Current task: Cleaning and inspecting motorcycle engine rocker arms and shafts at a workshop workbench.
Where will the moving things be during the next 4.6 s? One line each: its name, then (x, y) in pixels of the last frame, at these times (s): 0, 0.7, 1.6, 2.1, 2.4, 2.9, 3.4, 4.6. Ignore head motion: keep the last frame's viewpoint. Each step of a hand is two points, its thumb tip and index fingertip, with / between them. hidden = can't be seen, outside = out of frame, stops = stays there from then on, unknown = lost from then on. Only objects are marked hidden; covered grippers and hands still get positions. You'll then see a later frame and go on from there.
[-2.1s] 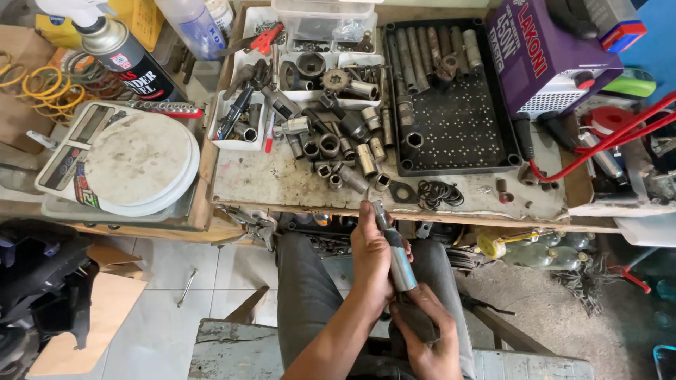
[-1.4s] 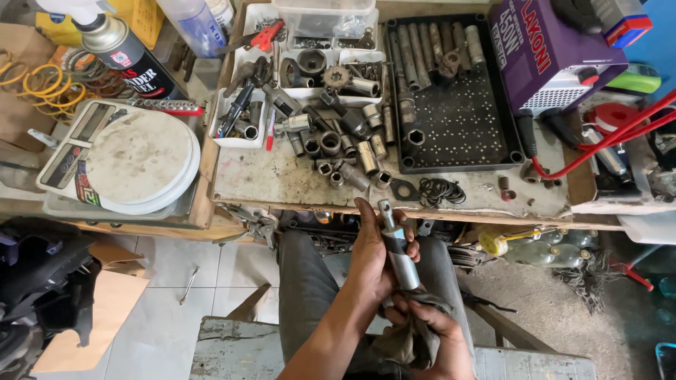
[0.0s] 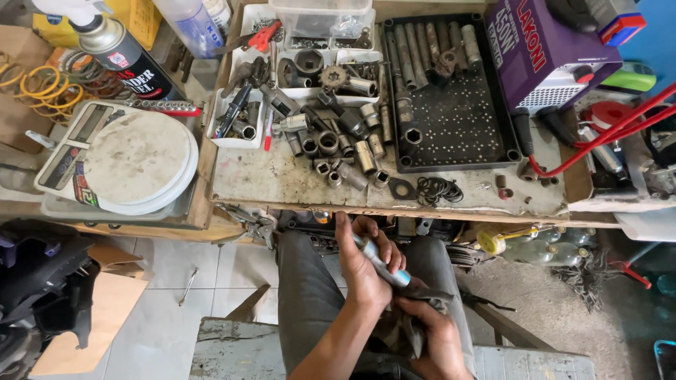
long silver cylindrical tool with black band: (387, 268) (374, 260) (360, 243) (395, 255) (408, 236) (445, 233) (400, 269) (349, 240)
dark grey rag: (407, 325) (442, 288) (396, 280) (406, 293) (410, 280) (406, 270) (387, 239) (352, 288)
left hand: (335, 221)/(371, 237) (322, 225)/(371, 240) (398, 240)/(390, 232) (412, 235)/(412, 239) (420, 222)/(422, 222) (399, 265)/(416, 245) (405, 240)/(409, 226) (332, 260)/(341, 253)
right hand: (411, 305)/(398, 295) (461, 342)/(446, 299) (450, 285)/(466, 255) (396, 288)/(400, 275) (418, 263)/(413, 249) (459, 261)/(440, 248) (393, 288)/(388, 262) (355, 262)/(347, 227)

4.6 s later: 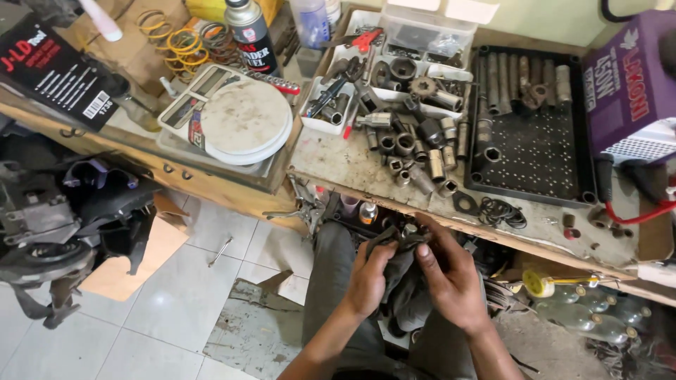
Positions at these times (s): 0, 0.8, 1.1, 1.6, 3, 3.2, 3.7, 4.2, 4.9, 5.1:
long silver cylindrical tool with black band: (410, 232) (381, 248) (372, 261) (385, 240) (578, 294) (568, 297) (537, 285) (586, 153) (529, 133) (550, 112)
dark grey rag: (402, 277) (373, 276) (363, 266) (366, 249) (508, 295) (490, 295) (481, 271) (431, 269) (424, 258) (411, 242)
left hand: (386, 249)/(394, 246) (360, 262)/(367, 242) (337, 238)/(358, 229) (362, 244)/(368, 260) (504, 275)/(497, 298) (494, 257)/(506, 273) (482, 248)/(487, 261) (427, 249)/(425, 256) (422, 248)/(427, 252) (411, 230)/(416, 233)
right hand: (418, 250)/(416, 217) (389, 243)/(391, 235) (385, 253)/(387, 238) (378, 253)/(380, 238) (557, 311)/(558, 286) (529, 310)/(547, 298) (503, 303)/(512, 274) (575, 172)/(570, 162) (525, 142)/(519, 152) (542, 127)/(559, 120)

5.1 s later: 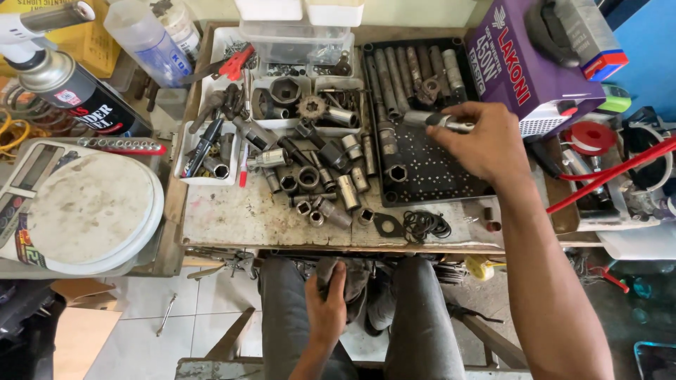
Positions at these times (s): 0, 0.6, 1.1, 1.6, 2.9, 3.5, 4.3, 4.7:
long silver cylindrical tool with black band: (436, 120) (459, 104) (492, 136) (468, 83) (476, 79) (481, 91) stops
dark grey rag: (344, 281) (277, 264) (272, 199) (274, 198) (274, 198) (266, 211) (407, 347) (423, 350)
left hand: (340, 270)/(347, 267) (294, 263)/(267, 247) (283, 210)/(252, 189) (280, 205)/(255, 190) (281, 207)/(257, 193) (279, 215)/(263, 202) (423, 367)/(417, 343) (403, 344)/(401, 365)
right hand: (435, 133)/(450, 118) (445, 113)/(472, 97) (475, 148)/(514, 122) (463, 97)/(482, 88) (473, 105)/(480, 107) (397, 321)/(399, 309) (405, 364)/(405, 340) (409, 364)/(402, 330)

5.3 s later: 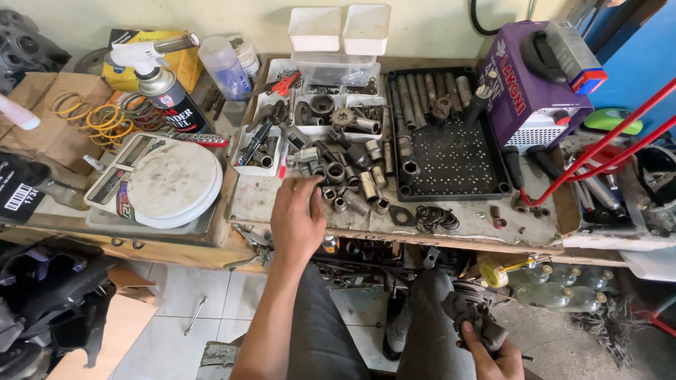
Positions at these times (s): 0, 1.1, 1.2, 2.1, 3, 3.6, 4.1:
dark grey rag: (475, 319) (487, 319) (488, 318) (488, 318) (468, 303) (450, 306) (476, 297)
short wide steel socket: (335, 173) hidden hidden (337, 169) (412, 251) (412, 282) (405, 282)
left hand: (315, 193)/(320, 178) (364, 158)/(358, 145) (341, 149)/(341, 140) (335, 167)/(340, 165) (402, 255)/(406, 253) (424, 294)/(423, 268) (417, 296)/(416, 261)
right hand: (468, 331)/(471, 328) (480, 328)/(482, 332) (482, 328)/(483, 330) (481, 328)/(481, 333) (495, 314)/(483, 268) (441, 307)/(443, 279) (491, 296)/(492, 285)

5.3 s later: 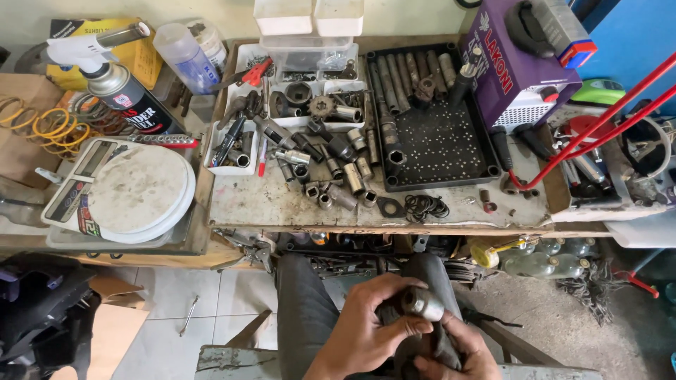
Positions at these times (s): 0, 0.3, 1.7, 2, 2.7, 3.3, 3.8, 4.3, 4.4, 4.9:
dark grey rag: (425, 343) (423, 343) (423, 348) (422, 343) (415, 350) (412, 350) (414, 342) (420, 332) (410, 338) (426, 331)
short wide steel socket: (421, 304) (422, 308) (416, 305) (413, 309) (412, 308) (414, 311) (404, 303) (401, 299) (403, 299) (412, 300)
left hand: (430, 332)/(428, 297) (431, 336)/(436, 284) (401, 317)/(419, 290) (425, 312)/(417, 309) (412, 323)/(415, 295) (409, 326)/(420, 297) (406, 314)/(411, 290) (409, 307)/(405, 290) (407, 311)/(409, 291) (417, 307)/(410, 309)
right hand: (421, 368)/(419, 311) (421, 376)/(423, 305) (410, 370)/(407, 311) (403, 361)/(403, 317) (400, 373)/(401, 312) (400, 375)/(405, 315) (392, 355)/(398, 311) (396, 347)/(396, 315) (394, 348)/(393, 312) (405, 341)/(405, 307)

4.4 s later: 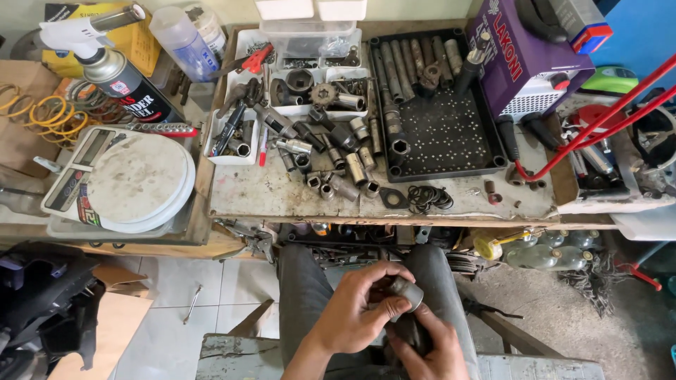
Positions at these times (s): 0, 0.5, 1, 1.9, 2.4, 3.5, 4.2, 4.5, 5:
dark grey rag: (412, 330) (428, 324) (426, 335) (406, 329) (411, 305) (407, 327) (440, 320) (464, 287) (437, 301)
short wide steel socket: (406, 292) (415, 293) (419, 296) (401, 261) (406, 261) (395, 259) (407, 273) (413, 280) hidden
left hand: (409, 305)/(412, 285) (420, 301)/(412, 302) (420, 315)/(423, 284) (403, 280)/(407, 239) (413, 270)/(413, 262) (395, 269)/(398, 240) (412, 293)/(413, 249) (427, 303)/(420, 256) (413, 313)/(422, 260)
right hand: (396, 340)/(395, 304) (407, 333)/(407, 300) (414, 333)/(407, 300) (409, 311)/(397, 265) (409, 307)/(401, 271) (402, 319)/(396, 272) (452, 295)/(443, 313) (509, 285)/(486, 258) (437, 294)/(429, 293)

